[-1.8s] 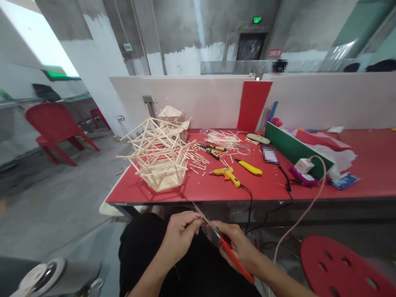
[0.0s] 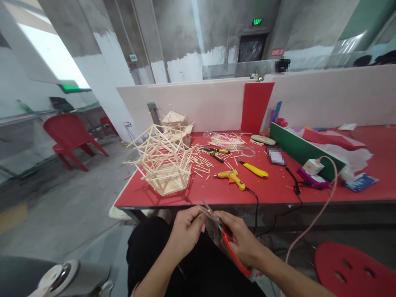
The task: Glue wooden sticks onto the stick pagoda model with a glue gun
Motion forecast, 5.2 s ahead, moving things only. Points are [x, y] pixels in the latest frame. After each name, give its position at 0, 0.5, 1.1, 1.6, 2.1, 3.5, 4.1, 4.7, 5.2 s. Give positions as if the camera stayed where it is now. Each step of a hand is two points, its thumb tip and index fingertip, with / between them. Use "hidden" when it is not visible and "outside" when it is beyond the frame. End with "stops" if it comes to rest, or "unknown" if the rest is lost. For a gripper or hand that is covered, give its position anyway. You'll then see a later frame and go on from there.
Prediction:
red and yellow scissors: [223, 229] [225, 224] [222, 220] [222, 223] [223, 220] [220, 223] [220, 225] [215, 229] [214, 225]
short wooden stick: [204, 211] [208, 204] [205, 203] [202, 202] [202, 201] [196, 210] [195, 208] [189, 212] [188, 213]
left hand: [207, 214]/[210, 225] [208, 208]/[210, 219] [204, 208]/[209, 216] [201, 203]/[200, 217] [202, 202]/[204, 209] [193, 210]/[199, 218] [196, 209]/[199, 216] [191, 212]/[195, 216] [188, 212]/[190, 226]
right hand: [222, 237]/[210, 222] [222, 229]/[213, 218] [222, 223]/[212, 205] [220, 227]/[211, 222] [225, 229]/[213, 207] [222, 231]/[209, 213] [219, 231]/[208, 214] [215, 236]/[203, 217] [217, 232]/[205, 215]

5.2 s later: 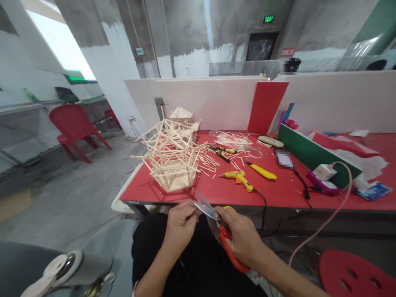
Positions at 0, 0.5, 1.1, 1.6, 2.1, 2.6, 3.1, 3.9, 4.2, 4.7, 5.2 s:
red and yellow scissors: [222, 224] [222, 226] [224, 225] [283, 192] [274, 185] [265, 178] [269, 180] stops
yellow glue gun: [239, 177] [239, 177] [239, 177] [239, 177] [239, 177] [239, 177] [241, 177] [241, 176] [241, 177] [244, 168] [219, 149]
short wooden stick: [198, 210] [199, 207] [202, 207] [196, 198] [191, 192] [194, 183] [186, 177] stops
left hand: [198, 210]/[200, 224] [201, 209]/[206, 217] [202, 208]/[207, 211] [196, 196]/[192, 197] [191, 189]/[189, 186] [195, 184]/[191, 183] [185, 176]/[184, 177] stops
right hand: [225, 232]/[214, 213] [223, 234]/[212, 214] [224, 228]/[215, 215] [281, 195]/[284, 188] [278, 191]/[274, 181] [257, 178]/[258, 173] [246, 184]/[245, 181] [246, 184]/[245, 181] [246, 183]/[247, 183] [243, 177]/[244, 178] [215, 162]/[226, 161]

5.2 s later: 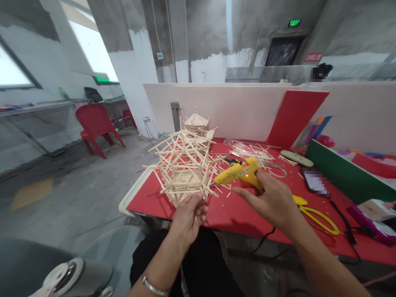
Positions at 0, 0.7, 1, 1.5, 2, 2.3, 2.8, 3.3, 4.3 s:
yellow glue gun: [246, 172] [218, 171] [217, 172] [219, 172] [220, 173] [221, 172] [219, 172] [219, 173] [223, 180]
right hand: [239, 187]/[252, 187] [230, 178]/[234, 170] [229, 179]/[232, 169] [230, 180]/[231, 169] [231, 180]/[233, 171] [232, 179]/[234, 171] [232, 179]/[231, 169] [231, 179]/[231, 171] [236, 185]/[235, 178]

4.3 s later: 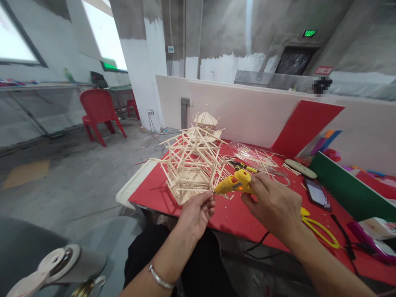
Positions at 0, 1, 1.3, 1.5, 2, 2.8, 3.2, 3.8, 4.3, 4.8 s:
yellow glue gun: [240, 181] [250, 183] [265, 178] [272, 190] [269, 212] stops
right hand: [249, 187]/[249, 181] [251, 192]/[257, 184] [253, 190]/[267, 197] [267, 200]/[268, 207] [272, 218]/[273, 224] [222, 207]/[218, 207] [213, 204]/[208, 203] [216, 201]/[212, 197] [217, 197]/[214, 201] [218, 197]/[215, 202]

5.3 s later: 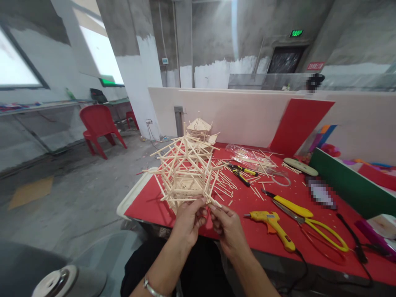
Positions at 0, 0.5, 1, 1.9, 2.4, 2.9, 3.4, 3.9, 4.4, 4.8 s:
left hand: [207, 199]/[204, 200] [207, 199]/[204, 201] [207, 199]/[204, 202] [206, 200]/[204, 201] [203, 197]/[203, 201] [206, 214]/[204, 209] [212, 218]/[211, 218] [202, 211]/[207, 212] [203, 207]/[208, 207] [204, 206]/[208, 205]
right hand: [211, 207]/[209, 210] [211, 207]/[208, 211] [211, 207]/[207, 211] [211, 208]/[208, 210] [211, 209]/[209, 211] [217, 215]/[215, 215] [220, 227]/[220, 224] [221, 219]/[225, 213] [215, 214]/[221, 207] [216, 213]/[221, 203]

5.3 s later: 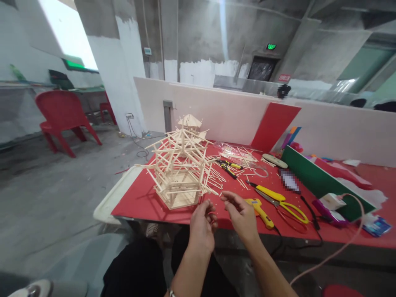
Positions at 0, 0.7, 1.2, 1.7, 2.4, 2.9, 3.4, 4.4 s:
left hand: [210, 201]/[209, 204] [223, 197]/[219, 201] [221, 194]/[220, 202] [223, 196]/[217, 200] [220, 194]/[215, 202] [219, 196]/[215, 203] [215, 194]/[214, 202] [220, 196]/[217, 204]
right hand: [226, 202]/[223, 194] [228, 183]/[226, 183] [225, 177]/[224, 178] [226, 179]/[225, 179] [225, 179]/[225, 177] [220, 179]/[220, 176] unknown

